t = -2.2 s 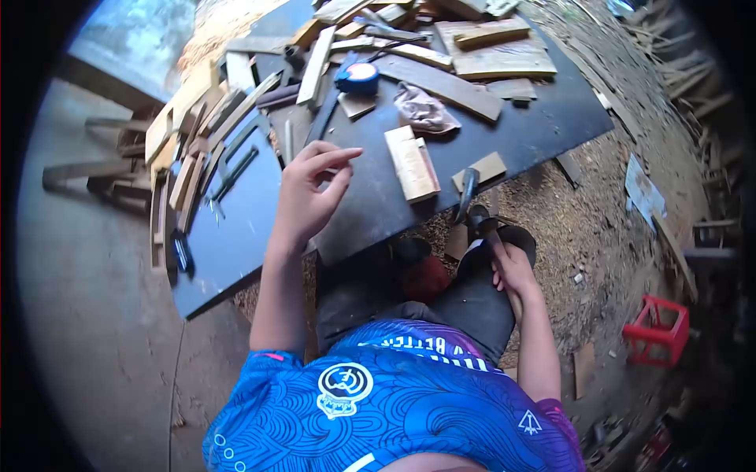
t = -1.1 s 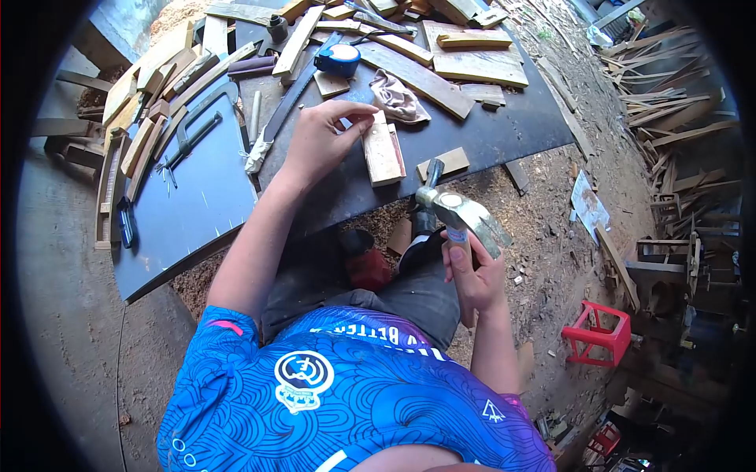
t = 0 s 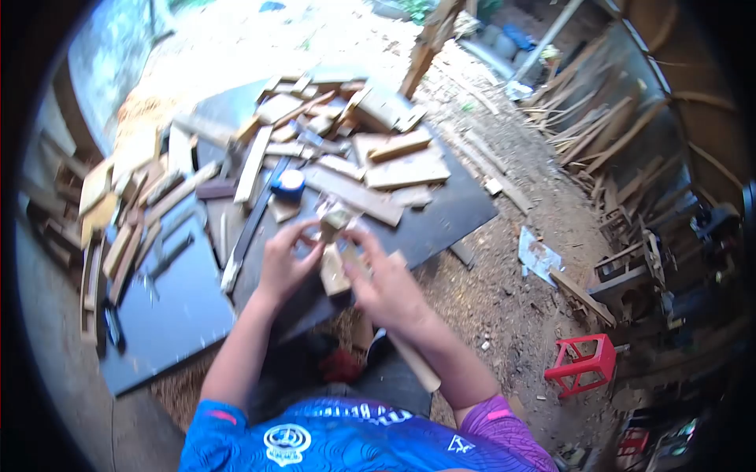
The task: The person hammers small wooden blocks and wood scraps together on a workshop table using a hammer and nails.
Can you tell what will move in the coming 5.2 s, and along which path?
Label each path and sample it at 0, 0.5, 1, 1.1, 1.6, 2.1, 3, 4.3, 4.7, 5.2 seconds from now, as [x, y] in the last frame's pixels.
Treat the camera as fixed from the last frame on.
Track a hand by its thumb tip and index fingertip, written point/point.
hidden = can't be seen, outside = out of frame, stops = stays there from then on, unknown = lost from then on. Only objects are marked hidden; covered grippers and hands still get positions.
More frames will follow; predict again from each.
claw hammer with wooden handle: [369, 289] [370, 285] [366, 288] [367, 289] [366, 291] [360, 288] [358, 275] [357, 287] [353, 279] [366, 273]
left hand: [320, 245]/[317, 220] [321, 248]/[310, 221] [320, 248]/[309, 220] [321, 248]/[308, 216] [320, 248]/[308, 217] [322, 247]/[311, 217] [342, 298]/[304, 208] [342, 300]/[297, 207] unknown

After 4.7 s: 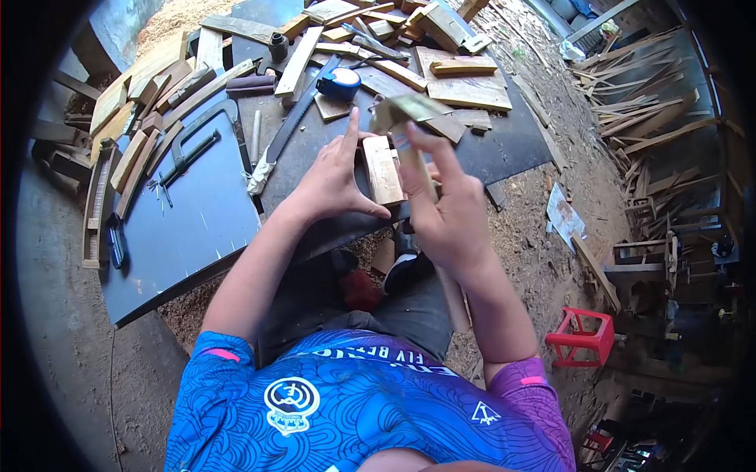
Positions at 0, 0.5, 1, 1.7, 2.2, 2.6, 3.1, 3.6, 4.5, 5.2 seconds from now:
claw hammer with wooden handle: [421, 189] [438, 183] [443, 276] [449, 289] stops
right hand: [407, 174]/[409, 137] [426, 174]/[436, 141] [439, 277]/[446, 260] [441, 285]/[440, 275] stops

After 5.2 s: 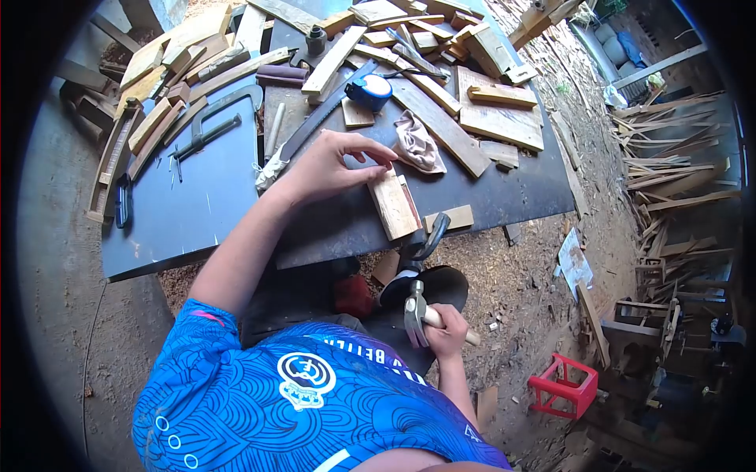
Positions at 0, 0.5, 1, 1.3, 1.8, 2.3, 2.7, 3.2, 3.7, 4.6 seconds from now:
claw hammer with wooden handle: [437, 320] [448, 248] [434, 232] [432, 233] [423, 230] [418, 229] [415, 230] [418, 227] [411, 241] [422, 235]
left hand: [380, 173]/[393, 157] [375, 168]/[386, 160] [375, 173]/[393, 156] [376, 172]/[394, 130] [374, 173]/[389, 128] [377, 174]/[389, 136] [378, 173]/[388, 141] [378, 173]/[388, 148] [379, 172]/[388, 131] [381, 182]/[393, 139]
right hand: [427, 316]/[432, 308] [434, 250]/[443, 210] [422, 215]/[437, 170] [419, 218]/[431, 171] [409, 219]/[420, 170] [409, 216]/[419, 163] [410, 214]/[421, 161] [406, 216]/[425, 160] [403, 223]/[409, 169] [410, 218]/[424, 168]

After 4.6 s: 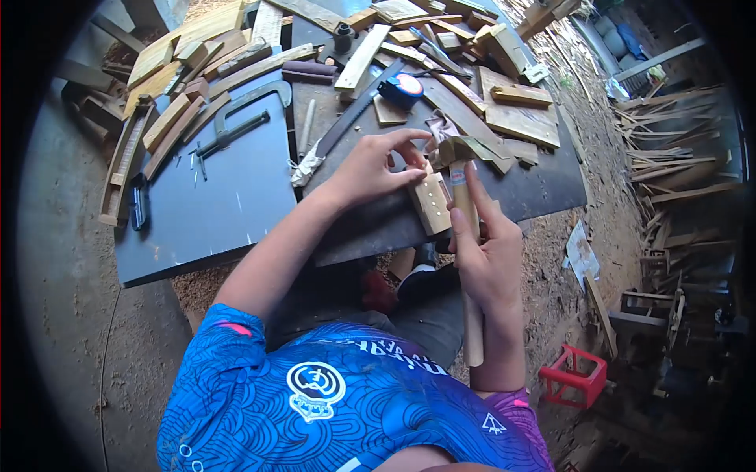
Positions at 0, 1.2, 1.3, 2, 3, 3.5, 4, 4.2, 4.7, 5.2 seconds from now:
claw hammer with wooden handle: [469, 230] [477, 231] [491, 221] [482, 215] [473, 302] [463, 305] [460, 300] [461, 301] [468, 317] [467, 316]
small thin nail: [426, 172] [422, 177] [422, 176] [420, 176] [410, 186] hidden hidden hidden hidden hidden
left hand: [421, 180]/[432, 138] [405, 194]/[429, 135] [408, 193]/[430, 132] [410, 192]/[427, 135] [403, 207]/[418, 178] [344, 186]/[347, 158] [159, 178]/[158, 172] [174, 164]/[171, 156] stops
right hand: [457, 215]/[469, 168] [468, 217]/[476, 166] [471, 224]/[488, 173] [459, 223]/[472, 172] [468, 300]/[474, 293] [454, 304]/[460, 293] stops

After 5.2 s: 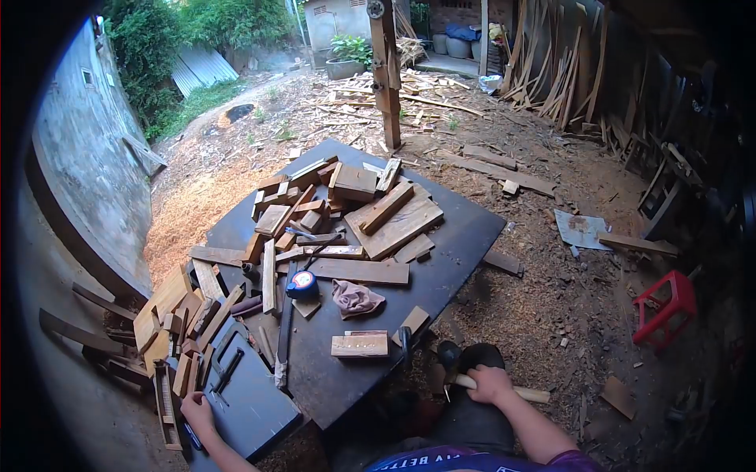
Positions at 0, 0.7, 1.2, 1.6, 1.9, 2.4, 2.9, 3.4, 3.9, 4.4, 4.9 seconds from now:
claw hammer with wooden handle: [490, 388] [493, 388] [491, 388] [490, 388] [490, 388] [491, 388] [490, 388] [478, 382] [476, 382] [479, 382] [482, 386]
small thin nail: hidden hidden hidden hidden hidden hidden [204, 364] [205, 359] [229, 387] [239, 383] [279, 371]
left hand: [201, 399]/[199, 396] [198, 402]/[197, 398] [201, 403]/[198, 404] [191, 397]/[188, 394] [190, 380]/[190, 375] [193, 370]/[195, 363] [205, 365]/[208, 363] [205, 367]/[208, 361] [231, 391]/[228, 386] [237, 386]/[235, 384] [244, 385]/[241, 382]

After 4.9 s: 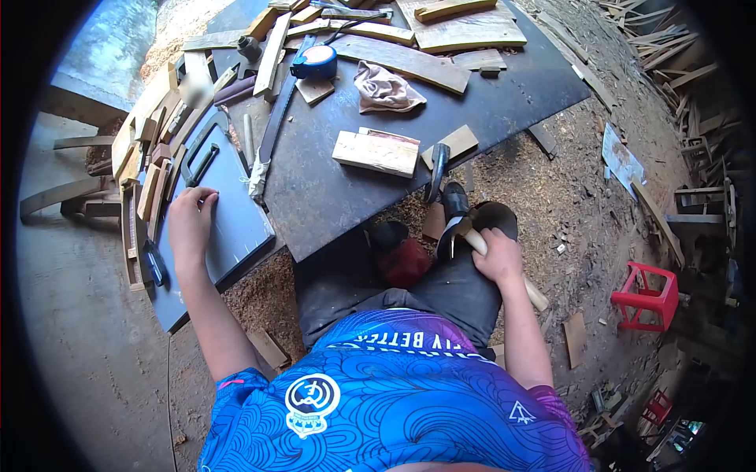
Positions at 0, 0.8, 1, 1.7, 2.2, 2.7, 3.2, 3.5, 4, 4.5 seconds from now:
claw hammer with wooden handle: [490, 256] [486, 265] [494, 276] [493, 265] [491, 248] [473, 236] [470, 237] [468, 240] [468, 236] [481, 235]
small thin nail: [256, 175] [404, 142] [407, 147] hidden hidden hidden hidden hidden hidden hidden
left hand: [211, 196]/[208, 192] [396, 150]/[405, 138] [396, 155]/[410, 142] [398, 171]/[411, 154] [401, 167]/[408, 137] [402, 167]/[398, 125] [402, 167]/[399, 124] [401, 167]/[397, 119] [402, 163]/[383, 95] [403, 163]/[393, 108]
right hand: [477, 252]/[482, 239] [478, 270]/[482, 257] [481, 278]/[489, 257] [466, 247]/[494, 195] [454, 218]/[467, 170] [435, 205]/[446, 165] [432, 204]/[442, 165] [432, 205]/[441, 166] [432, 203]/[440, 165] [446, 202]/[456, 161]

